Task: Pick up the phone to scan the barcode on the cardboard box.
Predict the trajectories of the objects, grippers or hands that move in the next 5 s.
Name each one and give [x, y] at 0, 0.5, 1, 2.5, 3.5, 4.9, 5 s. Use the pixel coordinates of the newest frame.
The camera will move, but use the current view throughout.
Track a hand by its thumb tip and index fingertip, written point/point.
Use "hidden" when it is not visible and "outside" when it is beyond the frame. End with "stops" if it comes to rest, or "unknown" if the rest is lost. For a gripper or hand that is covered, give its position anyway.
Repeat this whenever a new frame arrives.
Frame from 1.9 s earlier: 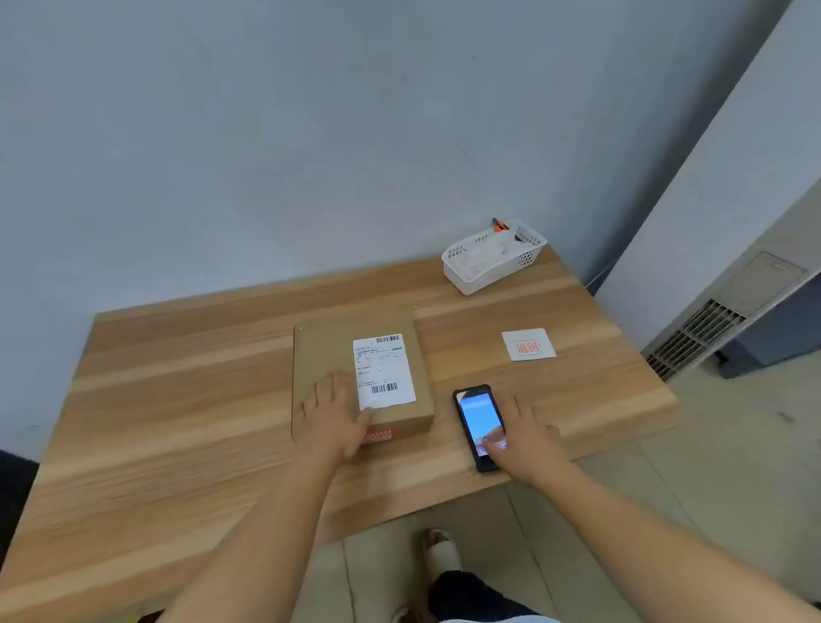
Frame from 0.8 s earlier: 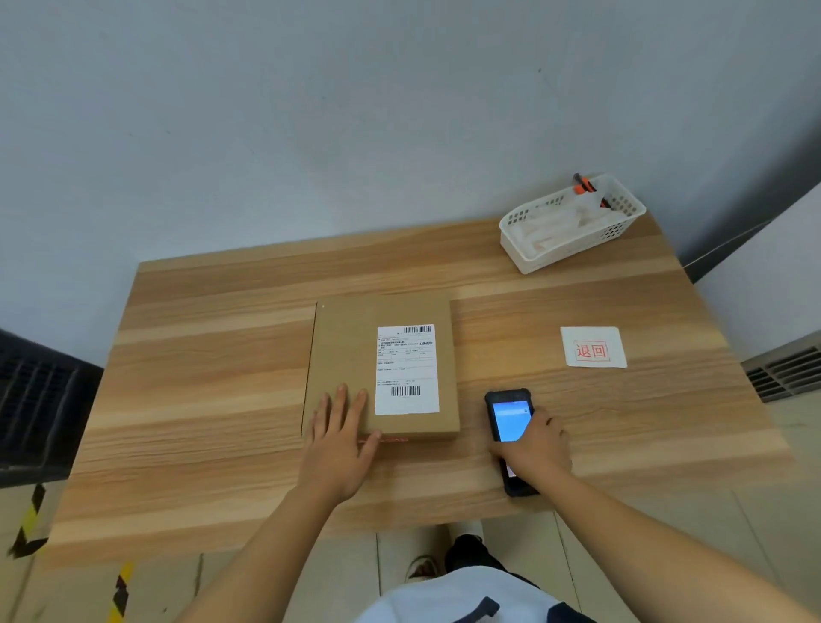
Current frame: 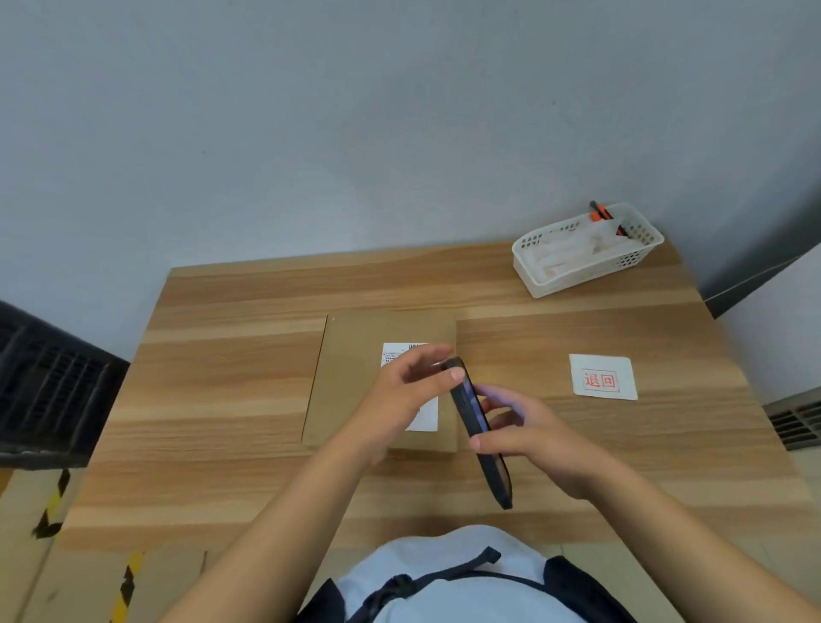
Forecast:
black smartphone: [478, 432] [460, 430] [425, 424] [442, 468] [454, 467] [528, 456] [526, 457]
left hand: [461, 373]/[456, 350] [446, 377]/[438, 362] [413, 374]/[408, 356] [373, 419]/[384, 353] [372, 422]/[383, 354] [396, 434]/[388, 359] [402, 435]/[391, 360]
right hand: [464, 439]/[463, 387] [452, 423]/[438, 385] [409, 417]/[398, 385] [396, 475]/[438, 459] [413, 472]/[450, 458] [496, 447]/[545, 439] [494, 446]/[546, 440]

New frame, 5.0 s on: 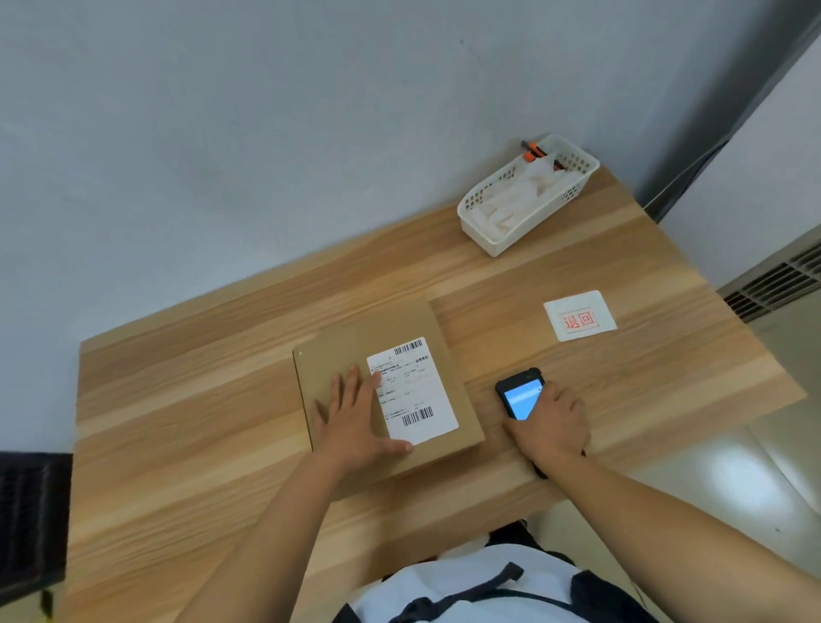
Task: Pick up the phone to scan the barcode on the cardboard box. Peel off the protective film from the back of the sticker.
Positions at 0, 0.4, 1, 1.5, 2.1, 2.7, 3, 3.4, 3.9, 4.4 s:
white sticker with red characters: [580, 316] [580, 316] [580, 316] [576, 317] [572, 318] [608, 298] [545, 332] [543, 353] [526, 380] [550, 381]
left hand: [412, 447]/[374, 370] [419, 439]/[376, 368] [427, 434]/[377, 372] [427, 436]/[379, 373] [427, 435]/[380, 374] [428, 387]/[400, 360] [500, 340]/[499, 349] [517, 365]/[514, 353] [489, 376]/[491, 362] [517, 385]/[510, 351]
right hand: [503, 420]/[548, 396] [507, 420]/[554, 390] [587, 342]/[597, 314] [556, 338]/[589, 301] [575, 325]/[583, 330] [611, 306]/[613, 302] [563, 343]/[561, 336] [553, 378]/[551, 358] [589, 354]/[583, 349] [617, 380]/[618, 373]

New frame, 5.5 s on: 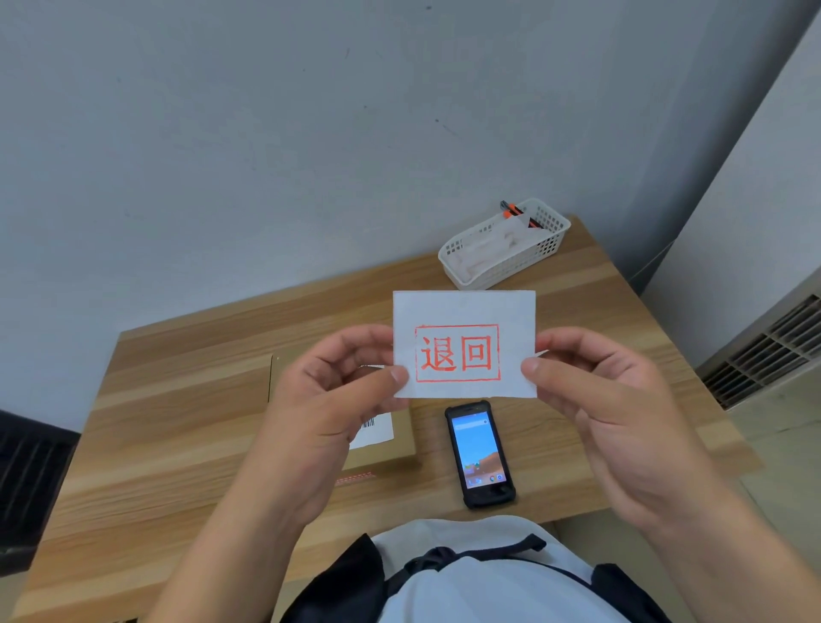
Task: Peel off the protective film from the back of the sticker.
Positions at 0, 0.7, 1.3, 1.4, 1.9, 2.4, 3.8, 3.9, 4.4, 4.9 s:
white sticker with red characters: [464, 344] [462, 368] [464, 364] [466, 365] [454, 371] [442, 392] [449, 389] [450, 389] [455, 384] [464, 380]
left hand: [403, 377]/[408, 337] [399, 384]/[405, 350] [401, 380]/[407, 346] [401, 380]/[409, 345] [397, 372]/[406, 336] [395, 335]/[377, 290] [452, 397]/[461, 381] [453, 398]/[463, 384] [460, 402]/[467, 388] [461, 398]/[464, 394]
right hand: [520, 366]/[522, 350] [544, 325]/[540, 331] [544, 337]/[532, 349] [544, 337]/[535, 348] [525, 358]/[521, 361] [494, 397]/[489, 401] [475, 392]/[473, 389] [477, 393]/[471, 389] [474, 398]/[468, 400] [476, 400]/[471, 400]

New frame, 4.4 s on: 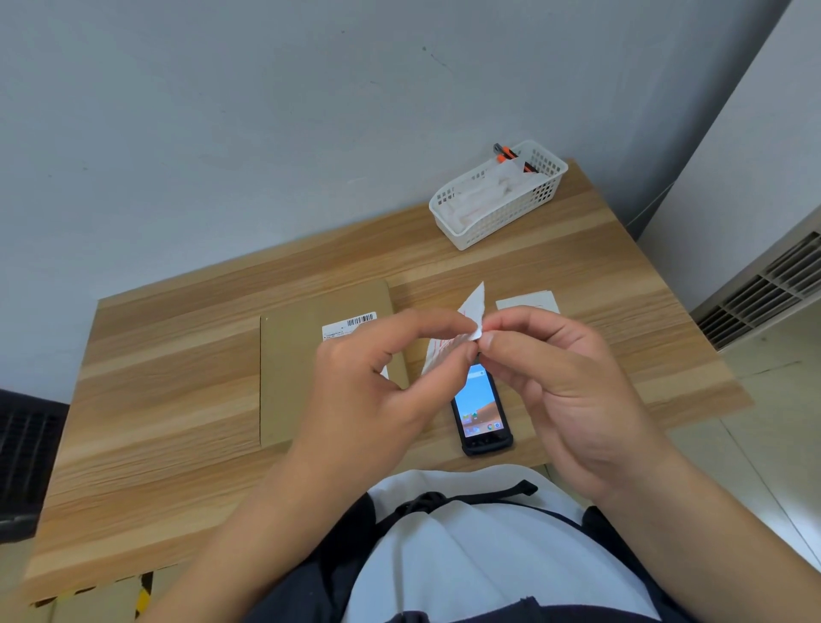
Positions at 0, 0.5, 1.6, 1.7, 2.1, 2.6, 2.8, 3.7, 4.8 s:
white sticker with red characters: [457, 329] [466, 324] [480, 324] [482, 322] [481, 318] [458, 303] [453, 300] [431, 299] [332, 271]
white sticker backing film: hidden hidden hidden hidden hidden hidden hidden [473, 273] [459, 281]
left hand: [463, 348]/[470, 333] [464, 343]/[466, 339] [464, 356]/[467, 351] [461, 353]/[467, 347] [459, 345]/[463, 339] [452, 342]/[460, 334] [445, 332]/[452, 330] [381, 301]/[385, 298] [274, 274]/[274, 273]
right hand: [478, 343]/[472, 344] [480, 345]/[475, 345] [476, 350]/[470, 349] [476, 346]/[470, 346] [470, 345]/[466, 344] [464, 343]/[468, 335] [461, 338]/[462, 335] [496, 326]/[500, 321] [508, 299]/[512, 299]

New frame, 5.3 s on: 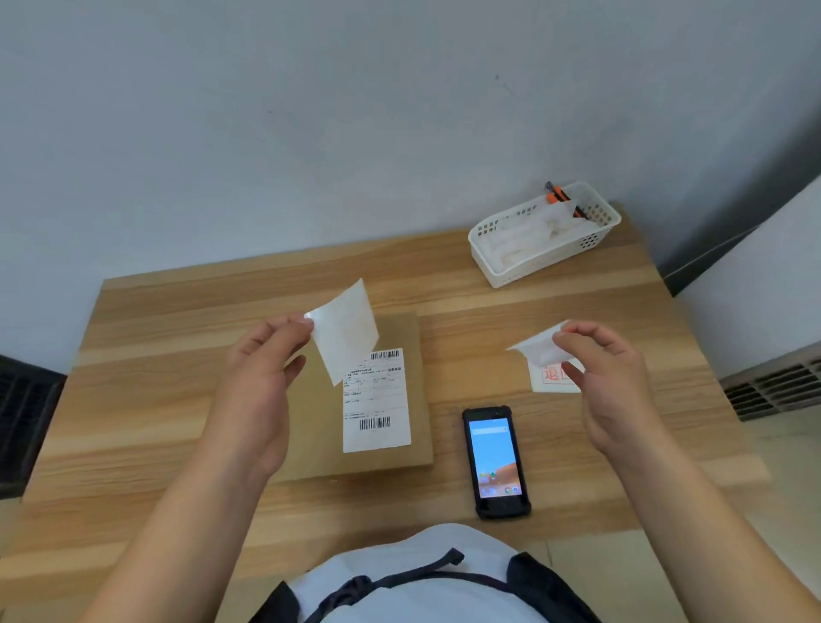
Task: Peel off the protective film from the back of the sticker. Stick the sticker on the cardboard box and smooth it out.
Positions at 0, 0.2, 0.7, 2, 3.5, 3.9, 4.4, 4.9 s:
white sticker with red characters: [344, 331] [360, 328] [368, 336] [298, 352] [248, 392] [249, 403] [288, 409] [297, 352]
white sticker backing film: [545, 346] [535, 294] [539, 223] hidden hidden hidden hidden hidden
left hand: [311, 322]/[310, 324] [331, 309]/[332, 313] [346, 322]/[349, 335] [281, 347]/[285, 350] [186, 373]/[200, 371] [211, 394]/[239, 383] [259, 410]/[261, 404] [272, 359]/[266, 352]
right hand: [553, 337]/[561, 331] [542, 283]/[549, 278] [551, 204]/[566, 209] [283, 390]/[300, 367] [274, 418]/[283, 405] [261, 422]/[277, 408] [318, 411]/[318, 408] [325, 352]/[324, 346]

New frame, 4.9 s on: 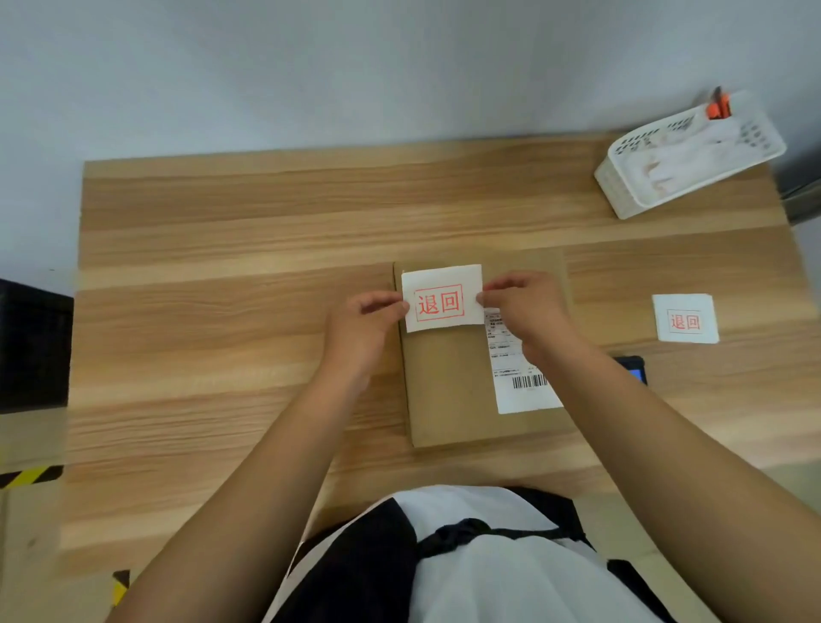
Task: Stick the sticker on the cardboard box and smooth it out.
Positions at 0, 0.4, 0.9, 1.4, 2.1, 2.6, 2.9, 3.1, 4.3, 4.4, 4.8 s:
left hand: [409, 305]/[404, 297] [406, 289]/[388, 273] [406, 294]/[391, 282] [407, 294]/[393, 283] [395, 286]/[393, 271] [415, 305]/[408, 263] [410, 307]/[401, 261] [409, 306]/[397, 260] [431, 307]/[427, 267] [429, 310]/[424, 270] [400, 309]/[394, 269]
right hand: [477, 300]/[479, 293] [469, 287]/[486, 274] [476, 291]/[488, 278] [478, 291]/[486, 277] [478, 282]/[487, 264] [473, 299]/[472, 258] [481, 297]/[476, 257] [478, 297]/[476, 257] [449, 299]/[444, 264] [452, 305]/[448, 267] [491, 302]/[495, 262]

